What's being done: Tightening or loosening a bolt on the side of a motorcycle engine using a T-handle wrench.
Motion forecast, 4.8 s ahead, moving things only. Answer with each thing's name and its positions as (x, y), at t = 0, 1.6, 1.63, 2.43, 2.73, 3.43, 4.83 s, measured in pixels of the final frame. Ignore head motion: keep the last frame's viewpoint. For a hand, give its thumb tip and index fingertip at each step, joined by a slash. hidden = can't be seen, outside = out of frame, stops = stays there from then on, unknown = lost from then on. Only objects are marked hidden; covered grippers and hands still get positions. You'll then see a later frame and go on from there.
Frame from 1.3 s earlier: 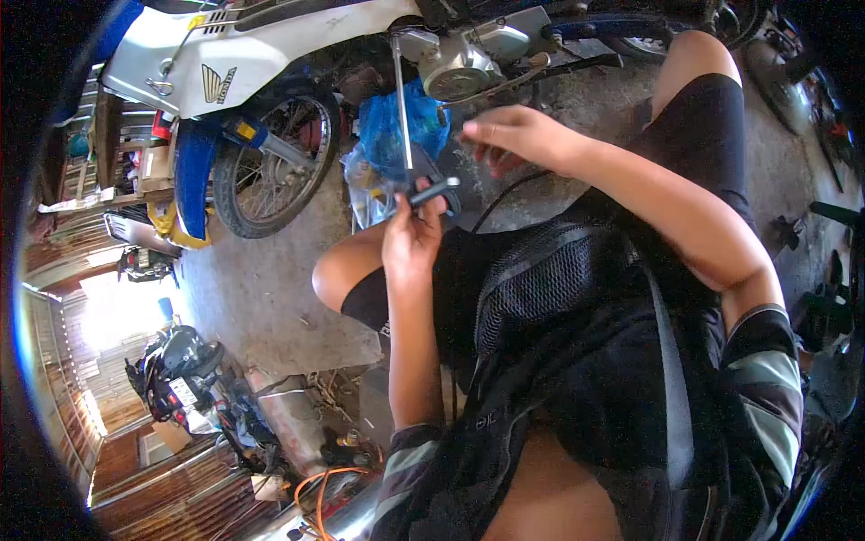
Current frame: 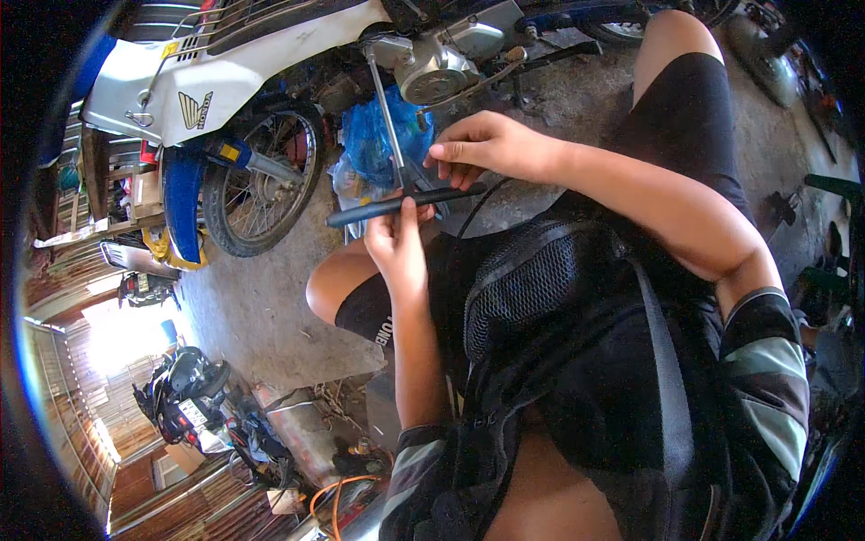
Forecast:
T-handle socket wrench: (395, 146) (422, 119) (418, 113) (433, 98) (430, 111) (418, 115) (354, 147)
left hand: (407, 200)/(406, 193) (409, 106)/(417, 110) (407, 104)/(414, 109) (421, 106)/(434, 104) (404, 103)/(418, 104) (409, 94)/(425, 103) (352, 139)/(373, 138)
right hand: (434, 153)/(434, 167) (386, 76)/(385, 89) (386, 72)/(387, 84) (394, 64)/(406, 67) (390, 71)/(396, 78) (385, 69)/(397, 69) (389, 34)/(380, 43)

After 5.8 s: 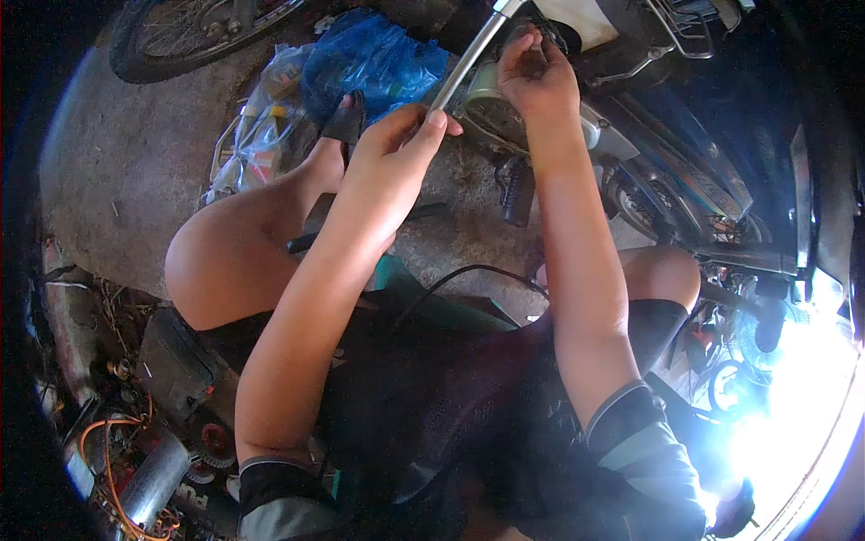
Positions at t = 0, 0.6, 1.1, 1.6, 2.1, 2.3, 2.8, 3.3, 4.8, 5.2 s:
T-handle socket wrench: (426, 119) (430, 119) (435, 125) (435, 125) (436, 126) (431, 127) (438, 127) stops
left hand: (444, 115)/(455, 134) (446, 121)/(458, 136) (451, 126)/(460, 142) (451, 123)/(462, 142) (451, 122)/(461, 142) (445, 121)/(458, 141) (453, 125)/(462, 143) (455, 125)/(463, 144) (462, 123)/(469, 149) (465, 123)/(471, 148)
right hand: (548, 41)/(536, 31) (547, 37)/(538, 31) (548, 41)/(538, 35) (551, 37)/(536, 26) (550, 36)/(536, 25) (547, 35)/(536, 25) (550, 36)/(541, 41) (555, 38)/(544, 46) (558, 32)/(552, 41) (560, 32)/(549, 38)

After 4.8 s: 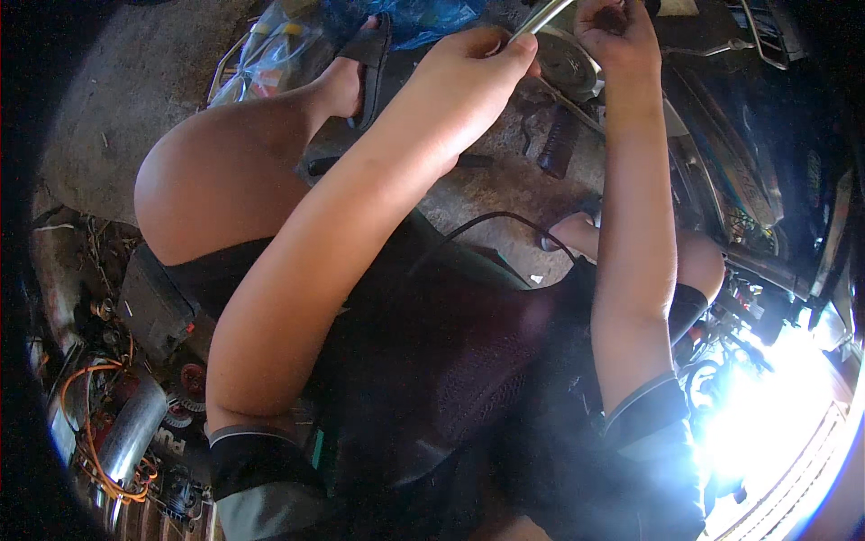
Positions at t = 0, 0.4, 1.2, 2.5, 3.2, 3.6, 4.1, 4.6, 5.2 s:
T-handle socket wrench: (506, 49) (506, 47) (513, 42) (311, 173) (521, 48) (536, 52) (491, 47) (485, 49) (502, 48)
small metal bolt: hidden hidden hidden hidden hidden (719, 127) (744, 426) (635, 461) (570, 184)
left hand: (534, 45)/(530, 78) (534, 46)/(531, 78) (543, 36)/(533, 74) (554, 47)/(543, 86) (560, 52)/(548, 79) (554, 55)/(542, 83) (512, 45)/(506, 71) (502, 51)/(492, 73) (526, 45)/(506, 66)
right hand: outside outside outside outside outside (724, 144)/(689, 123) (732, 450)/(731, 410) (637, 454)/(666, 444) (581, 204)/(594, 184)

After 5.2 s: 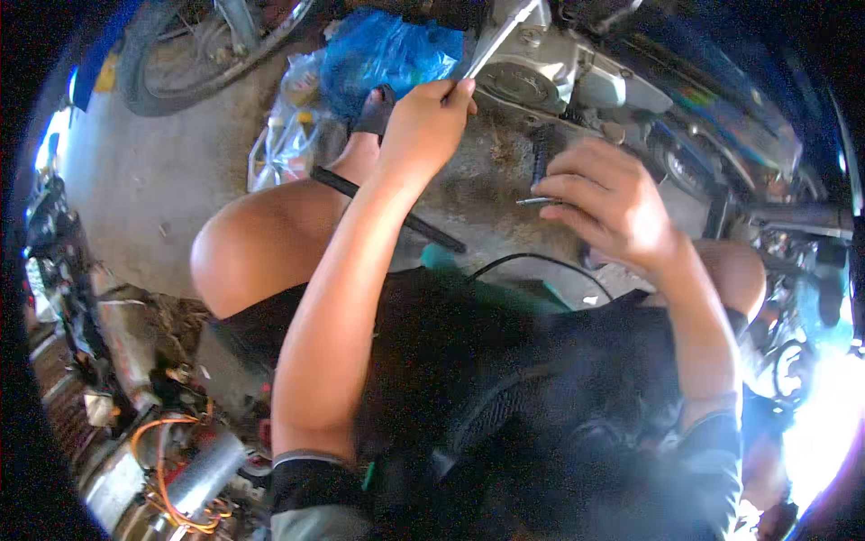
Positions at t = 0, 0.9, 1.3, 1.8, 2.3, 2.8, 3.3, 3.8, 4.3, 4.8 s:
T-handle socket wrench: (453, 95) (430, 85) (438, 109) (456, 135) (460, 137) (421, 128) (457, 157) (453, 154) (443, 151) (446, 154)
small metal bolt: (535, 202) (551, 187) (557, 166) (545, 168) (549, 158) (595, 167) (595, 172) (616, 132) stops
left hand: (469, 84)/(466, 109) (443, 77)/(441, 95) (448, 108)/(445, 118) (465, 138)/(449, 145) (461, 143)/(449, 156) (441, 149)/(431, 117) (448, 164)/(450, 106) (442, 159)/(448, 106) (436, 158)/(446, 107) (444, 170)/(444, 105)
right hand: (555, 217)/(557, 193) (556, 189)/(555, 182) (571, 159)/(557, 168) (556, 170)/(547, 172) (552, 165)/(552, 159) (614, 174)/(610, 148) (614, 179)/(611, 162) (617, 137)/(612, 138) (622, 134)/(616, 132) (627, 129)/(620, 128)

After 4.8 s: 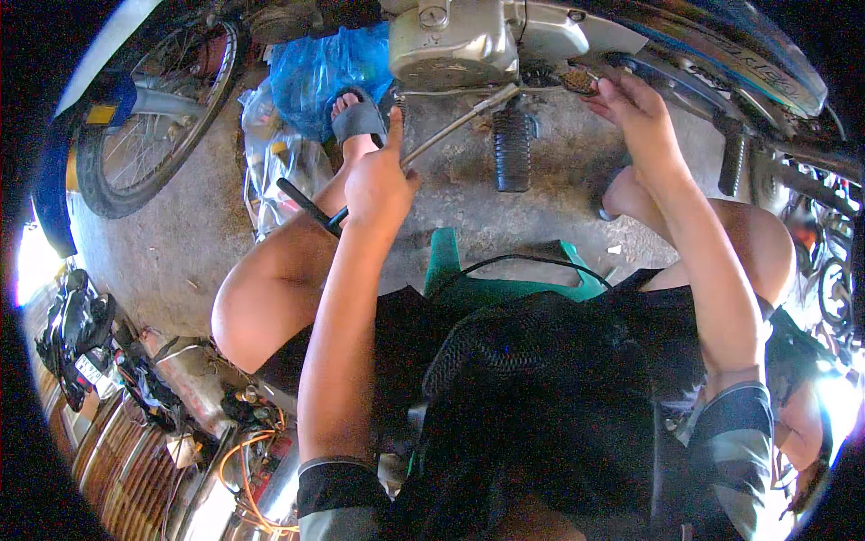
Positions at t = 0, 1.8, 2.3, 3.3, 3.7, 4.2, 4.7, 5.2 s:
T-handle socket wrench: (408, 161) (439, 209) (442, 210) (455, 207) (452, 208) (452, 207) (452, 201) (440, 204)
left hand: (412, 176)/(388, 111) (470, 221)/(459, 207) (472, 230)/(467, 216) (480, 238)/(480, 219) (478, 237)/(476, 218) (474, 242)/(475, 218) (479, 239)/(479, 212) (477, 255)/(482, 222)
right hand: (600, 81)/(593, 79) outside outside outside outside outside outside outside

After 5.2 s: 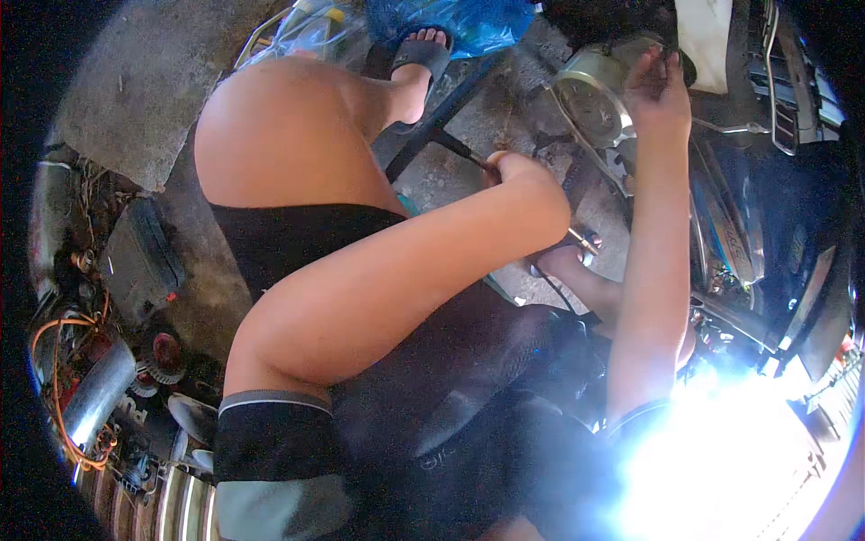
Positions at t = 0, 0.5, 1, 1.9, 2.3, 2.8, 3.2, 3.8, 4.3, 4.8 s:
T-handle socket wrench: (507, 179) (508, 180) (506, 177) (511, 193) (518, 174) (624, 150) (602, 140) (572, 127) (600, 120) (635, 80)
left hand: (516, 237)/(523, 215) (515, 238)/(522, 214) (516, 233)/(521, 213) (534, 235)/(514, 202) (539, 214)/(531, 188) (633, 204)/(634, 168) (600, 185)/(587, 143) (574, 171)/(559, 137) (606, 165)/(588, 128) (646, 126)/(616, 91)
right hand: (674, 66)/(659, 51) (668, 65)/(658, 55) (677, 62)/(670, 54) (647, 48)/(638, 43) (662, 54)/(653, 51) (717, 59)/(704, 77) (826, 257)/(823, 231) unknown

